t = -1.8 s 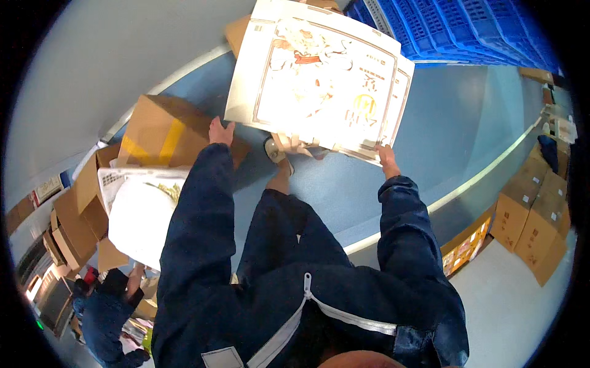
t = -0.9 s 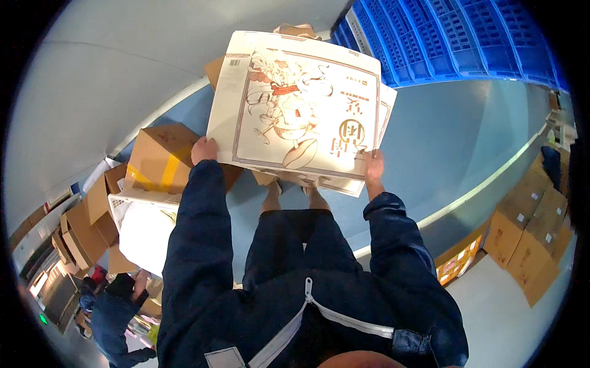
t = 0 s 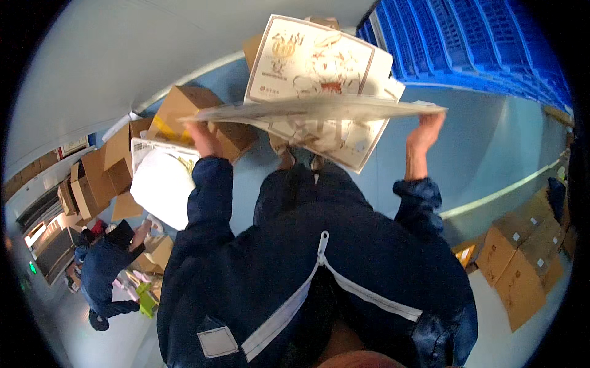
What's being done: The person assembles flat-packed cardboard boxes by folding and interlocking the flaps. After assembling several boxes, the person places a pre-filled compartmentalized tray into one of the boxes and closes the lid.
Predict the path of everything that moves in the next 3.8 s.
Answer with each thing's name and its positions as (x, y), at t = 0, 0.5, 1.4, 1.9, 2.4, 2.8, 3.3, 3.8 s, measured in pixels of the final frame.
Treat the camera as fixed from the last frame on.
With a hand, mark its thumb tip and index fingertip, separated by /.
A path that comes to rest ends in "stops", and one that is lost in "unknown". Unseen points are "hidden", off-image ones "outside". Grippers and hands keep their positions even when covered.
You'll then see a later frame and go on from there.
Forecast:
cream printed gift box: (312, 111) (319, 129) (339, 133) (331, 131) (336, 100) (348, 108) (357, 108) (370, 105)
left hand: (183, 124)/(195, 111) (212, 162)/(219, 153) (249, 165)/(263, 154) (251, 143)/(246, 139) (263, 67)/(257, 65) (288, 86)/(284, 83) (302, 103)/(299, 99) (305, 104)/(306, 99)
right hand: (439, 114)/(433, 103) (428, 108)/(439, 105) (405, 123)/(432, 119) (411, 121)/(426, 108) (412, 131)/(427, 115) (407, 126)/(422, 113) (424, 111)/(449, 97) (446, 102)/(467, 91)

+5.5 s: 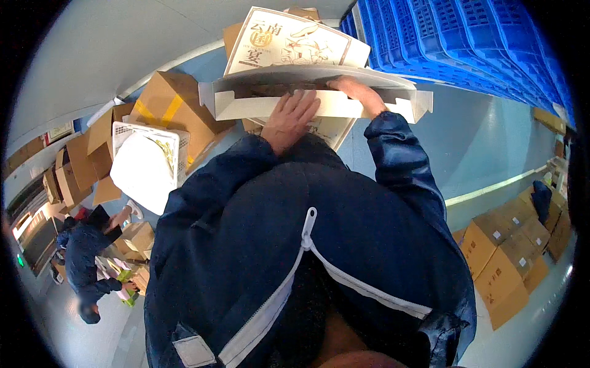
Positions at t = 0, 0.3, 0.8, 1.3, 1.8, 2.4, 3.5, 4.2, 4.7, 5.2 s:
cream printed gift box: (315, 94) (315, 95) (318, 91) (312, 91) (305, 89) (310, 83) (296, 116) (311, 95) stops
left hand: (305, 130)/(318, 107) (302, 117)/(316, 97) (303, 111)/(315, 91) (304, 111)/(318, 91) (239, 115)/(236, 94) (235, 75)/(232, 55) (232, 122)/(248, 100) (263, 85)/(271, 60) (271, 83)/(272, 63) (275, 83)/(273, 65)
right hand: (332, 89)/(334, 91) (395, 93)/(388, 88) (432, 92)/(421, 82) (404, 90)/(405, 78) (404, 86)/(404, 84) (402, 87)/(399, 72) (351, 131)/(346, 108) (349, 92)/(352, 89) (345, 83)/(353, 86) (344, 83)/(349, 80)

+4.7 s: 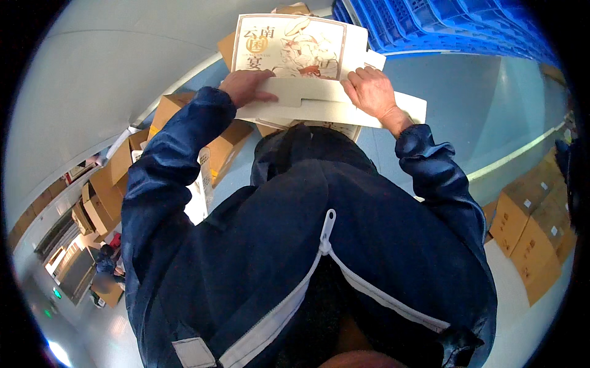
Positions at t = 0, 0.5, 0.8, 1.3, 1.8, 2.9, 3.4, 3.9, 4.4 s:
cream printed gift box: (318, 101) (308, 101) (313, 104) (319, 111) (327, 100) (256, 163) (269, 153) (290, 115) (289, 103)
left hand: (274, 97)/(270, 75) (278, 95)/(272, 76) (271, 106)/(273, 64) (270, 123)/(277, 72) (270, 116)/(276, 69) (156, 153)/(170, 109) (191, 140)/(205, 124) (219, 136)/(205, 128) (219, 124)/(203, 117)
right hand: (347, 82)/(356, 83) (346, 82)/(351, 77) (367, 89)/(365, 73) (368, 97)/(374, 92) (365, 85)/(367, 76) (430, 118)/(417, 111) (412, 74)/(391, 67) (323, 108)/(326, 85) (321, 1)/outside

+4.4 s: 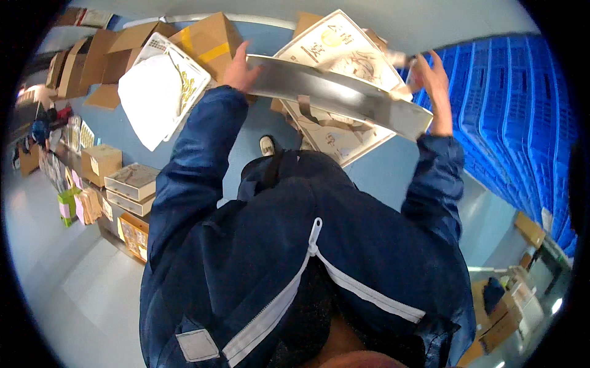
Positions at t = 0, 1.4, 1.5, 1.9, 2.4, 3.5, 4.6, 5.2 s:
cream printed gift box: (336, 95) (104, 212) (103, 197) (119, 168) (129, 180) (143, 178) stops
cream printed gift box: (341, 57) (341, 57) (341, 57) (341, 57) (341, 57) (341, 57) (320, 81) (301, 86)
left hand: (259, 67)/(251, 50) (145, 244)/(147, 236) (143, 223)/(145, 217) (147, 178)/(150, 174) (155, 192)/(159, 187) (208, 149)/(211, 146) (251, 32)/(253, 39) (210, 74)/(205, 73)
right hand: (421, 54)/(423, 51) (68, 184)/(63, 179) (77, 172)/(73, 167) (106, 141)/(105, 136) (132, 154)/(131, 148) (332, 169)/(334, 167) (387, 160)/(386, 158) (402, 83)/(403, 88)

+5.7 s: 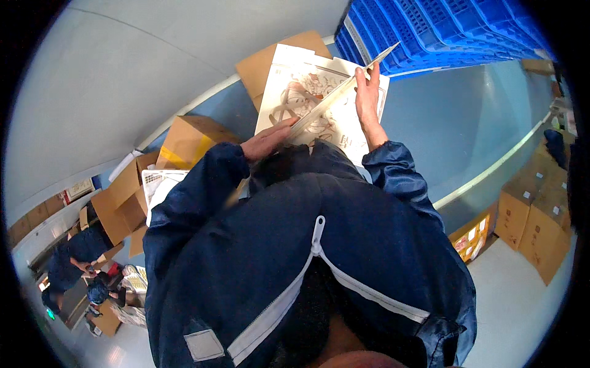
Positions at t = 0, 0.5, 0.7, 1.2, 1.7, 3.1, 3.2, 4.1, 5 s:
cream printed gift box: (327, 101) (326, 100) (326, 100) (325, 102) (331, 105) (311, 112) (312, 109) (315, 94) (317, 97)
left hand: (289, 130)/(297, 120) (300, 120)/(305, 117) (298, 118)/(305, 116) (302, 119)/(305, 124) (302, 110)/(308, 103) (242, 146)/(200, 151) (238, 142)/(208, 154) (240, 124)/(237, 113) (235, 135)/(230, 132)
right hand: (356, 71)/(375, 66) (339, 82)/(368, 69) (334, 87)/(365, 70) (337, 93)/(369, 75) (361, 87)/(380, 67) (400, 82)/(398, 75) (404, 84)/(401, 77) (408, 84)/(413, 84) (402, 67)/(406, 68)

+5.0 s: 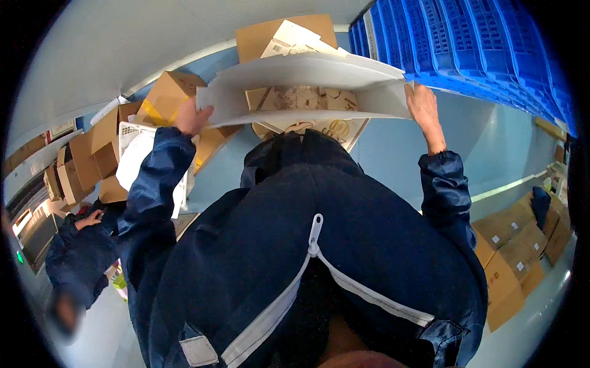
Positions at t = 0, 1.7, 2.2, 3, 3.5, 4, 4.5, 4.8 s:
cream printed gift box: (304, 89) (302, 98) (303, 97) (315, 98) (312, 98) (311, 91) (313, 103) (316, 105)
left hand: (212, 109)/(209, 103) (219, 121)/(210, 93) (226, 116)/(219, 108) (226, 103)/(215, 78) (227, 102)/(214, 84) (229, 98)/(218, 81) (232, 102)/(231, 89) (237, 105)/(239, 93)
right hand: (407, 83)/(412, 85) (350, 79)/(341, 57) (322, 102)/(309, 88) (302, 92)/(309, 94) (405, 95)/(404, 79) (392, 82)/(389, 64) (395, 88)/(388, 75) (399, 90)/(392, 80)

